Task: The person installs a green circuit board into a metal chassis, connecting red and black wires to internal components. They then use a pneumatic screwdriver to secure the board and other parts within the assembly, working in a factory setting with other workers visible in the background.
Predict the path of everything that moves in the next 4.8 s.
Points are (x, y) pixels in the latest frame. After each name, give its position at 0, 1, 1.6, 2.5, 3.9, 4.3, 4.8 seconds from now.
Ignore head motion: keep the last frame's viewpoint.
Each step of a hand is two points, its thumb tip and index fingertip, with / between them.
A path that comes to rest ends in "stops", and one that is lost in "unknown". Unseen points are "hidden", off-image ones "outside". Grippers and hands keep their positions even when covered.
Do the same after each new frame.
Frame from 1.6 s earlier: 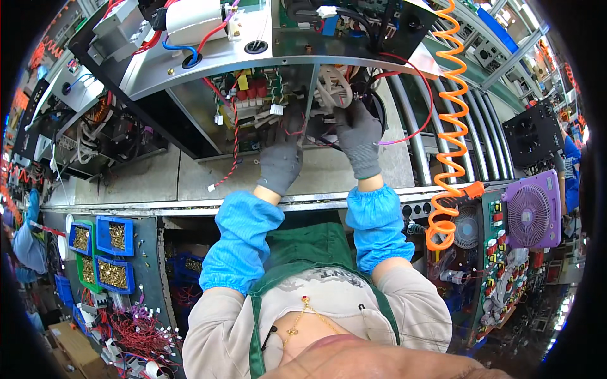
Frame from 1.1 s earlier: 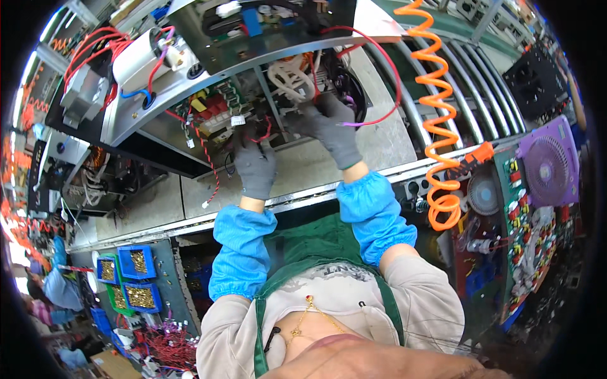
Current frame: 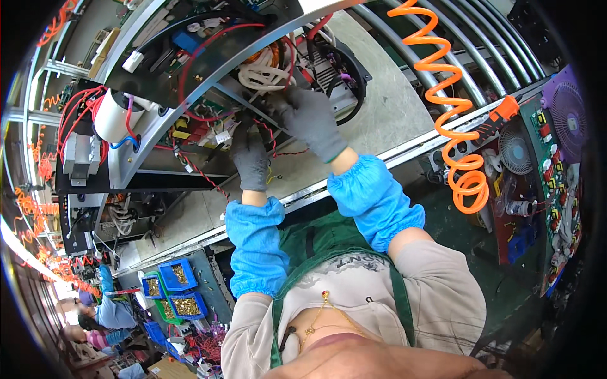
silver pneumatic screwdriver: (411, 210) (411, 210) (411, 210) hidden hidden hidden (438, 164)
orange coiled air hose: (443, 90) (443, 90) (443, 90) (443, 90) (443, 90) (443, 90) (404, 8)
left hand: (253, 132)/(250, 122) (257, 123)/(253, 118) (252, 145)/(247, 143) (241, 164)/(234, 160) (175, 295)/(174, 296) (167, 301)/(166, 306) (156, 313)/(156, 308)
right hand: (272, 103)/(282, 99) (274, 101)/(280, 94) (279, 68)/(295, 67) (315, 69)/(316, 54) (361, 125)/(368, 120) (408, 153)/(419, 128) (452, 172)/(455, 143)

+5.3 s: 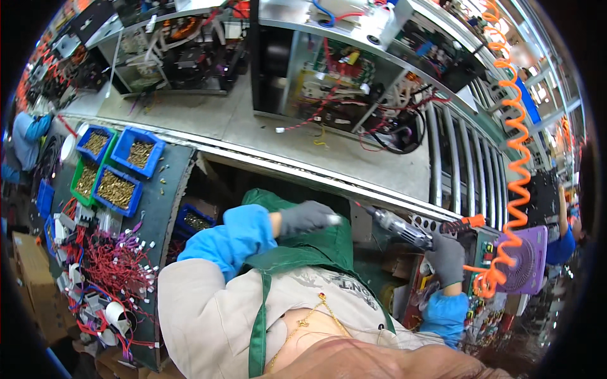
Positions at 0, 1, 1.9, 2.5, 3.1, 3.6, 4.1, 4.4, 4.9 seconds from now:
silver pneumatic screwdriver: (406, 230) (357, 201) (345, 195) (351, 195) (352, 184) (363, 133) (361, 125) (355, 119) (351, 114)
orange coiled air hose: (517, 152) (409, 125) (373, 95) (382, 110) (397, 126) (411, 124) stops
left hand: (333, 214)/(335, 218) (322, 144)/(331, 146) (313, 133)/(324, 142) (326, 126)/(334, 139) (341, 110)/(350, 125) (345, 89)/(352, 91) (346, 105)/(344, 97) (341, 104)/(341, 97) (347, 100)/(343, 97)
right hand: (430, 250)/(433, 244) (358, 233)/(360, 193) (345, 232)/(349, 192) (356, 230)/(355, 189) (369, 218)/(363, 180) (375, 170)/(385, 138) (393, 157)/(373, 132) (387, 152)/(369, 132) (383, 147)/(373, 127)

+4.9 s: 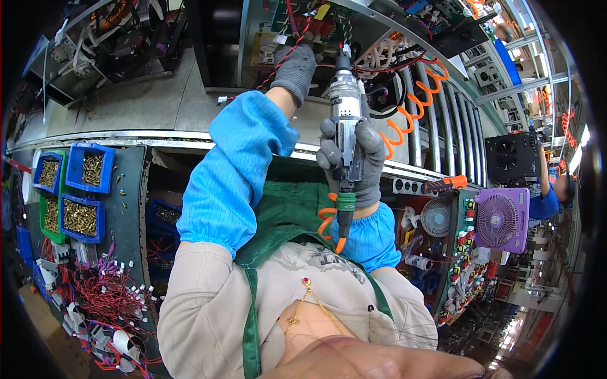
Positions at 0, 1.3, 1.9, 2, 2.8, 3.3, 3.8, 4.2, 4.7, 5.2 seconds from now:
silver pneumatic screwdriver: (346, 123) (344, 160) (340, 160) (341, 160) (340, 126) (336, 123) (335, 165) (336, 166) (338, 166) (346, 164)
orange coiled air hose: (414, 104) (418, 119) (416, 118) (416, 116) (410, 106) (405, 105) (412, 123) (412, 123) (413, 122) (412, 111)
left hand: (312, 61)/(306, 58) (305, 55)/(316, 66) (302, 54)/(311, 65) (305, 52)/(313, 64) (296, 65)/(294, 63) (298, 68)/(296, 65) (296, 65)/(301, 81) (294, 65)/(298, 85) (296, 68)/(302, 81) (311, 60)/(324, 77)
right hand: (366, 124)/(350, 95) (355, 187)/(344, 130) (346, 183)/(347, 126) (347, 184)/(345, 127) (353, 134)/(347, 98) (346, 140)/(348, 98) (337, 193)/(341, 136) (340, 190)/(340, 135) (340, 189)/(342, 133) (360, 190)/(353, 139)

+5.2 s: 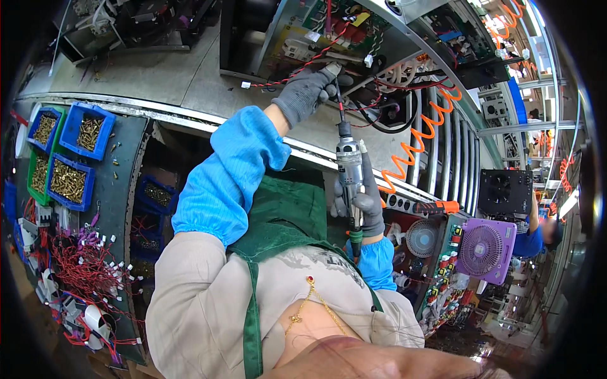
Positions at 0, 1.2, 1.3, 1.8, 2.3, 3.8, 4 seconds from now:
silver pneumatic screwdriver: (350, 172) (363, 139) (363, 138) (357, 140) (351, 135) (331, 167) (336, 164)
orange coiled air hose: (424, 133) (422, 123) (419, 120) (423, 135) (419, 120) (419, 138) (418, 135)
left hand: (335, 63)/(344, 83) (359, 60)/(354, 68) (356, 63)/(352, 67) (352, 78)/(356, 61) (357, 73)/(354, 65) (306, 57)/(301, 71) (309, 55)/(295, 61)
right hand: (362, 200)/(360, 149) (379, 155)/(374, 116) (378, 153)/(375, 117) (346, 153)/(371, 111) (359, 139)/(360, 108) (342, 196)/(338, 136) (342, 195)/(345, 136)

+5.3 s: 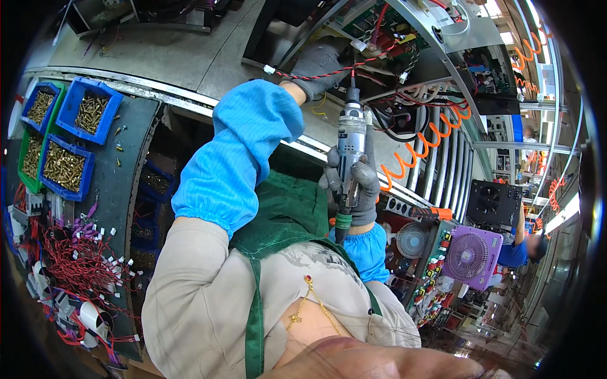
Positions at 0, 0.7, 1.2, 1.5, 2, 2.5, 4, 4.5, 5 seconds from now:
silver pneumatic screwdriver: (351, 144) (350, 132) (328, 124) (334, 125) (331, 122) (334, 123) (347, 176) (353, 176) (360, 176)
orange coiled air hose: (425, 140) (424, 134) (415, 135) (421, 139) (415, 134) (416, 133) (438, 167) stops
open metal chassis with circuit boards: (403, 45) (403, 45) (403, 45) (403, 45) (403, 45) (401, 44) (423, 69) stops
left hand: (348, 57)/(343, 50) (352, 48)/(345, 41) (342, 54)/(335, 47) (347, 53)/(341, 45) (322, 88)/(313, 80) (306, 39)/(297, 34) (330, 66)/(335, 74) (353, 68)/(347, 80) (378, 61)/(367, 65)
right hand: (358, 169)/(361, 122) (361, 150)/(355, 110) (323, 131)/(333, 99) (345, 137)/(329, 109) (336, 128)/(351, 96) (349, 132)/(341, 102) (346, 202)/(354, 147) (354, 205)/(359, 148) (366, 205)/(365, 147)

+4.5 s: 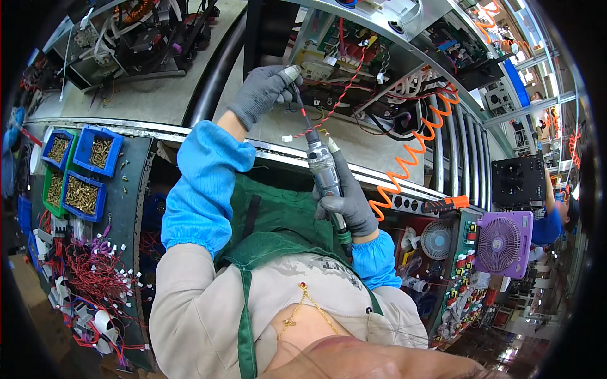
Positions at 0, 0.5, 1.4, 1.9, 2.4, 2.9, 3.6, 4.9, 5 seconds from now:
silver pneumatic screwdriver: (324, 174) (333, 173) (339, 176) (326, 159) (328, 127) (334, 129) (344, 132) (338, 124) (341, 126)
orange coiled air hose: (422, 140) (419, 142) (421, 144) (419, 143) (410, 132) (413, 128) (410, 117) (406, 113) (406, 113)
left hand: (297, 69)/(299, 83) (312, 54)/(311, 63) (320, 43)/(305, 42) (326, 40)/(311, 43) (325, 34)/(313, 42) (325, 35)/(313, 42) (323, 55)/(325, 28) (325, 42)/(324, 44) (324, 43)/(324, 43)
right hand: (327, 203)/(330, 146) (338, 200)/(338, 144) (350, 201)/(340, 147) (329, 181)/(336, 130) (317, 145)/(343, 100) (340, 138)/(348, 101) (364, 140)/(356, 101) (357, 126)/(347, 101) (357, 128)/(351, 99)

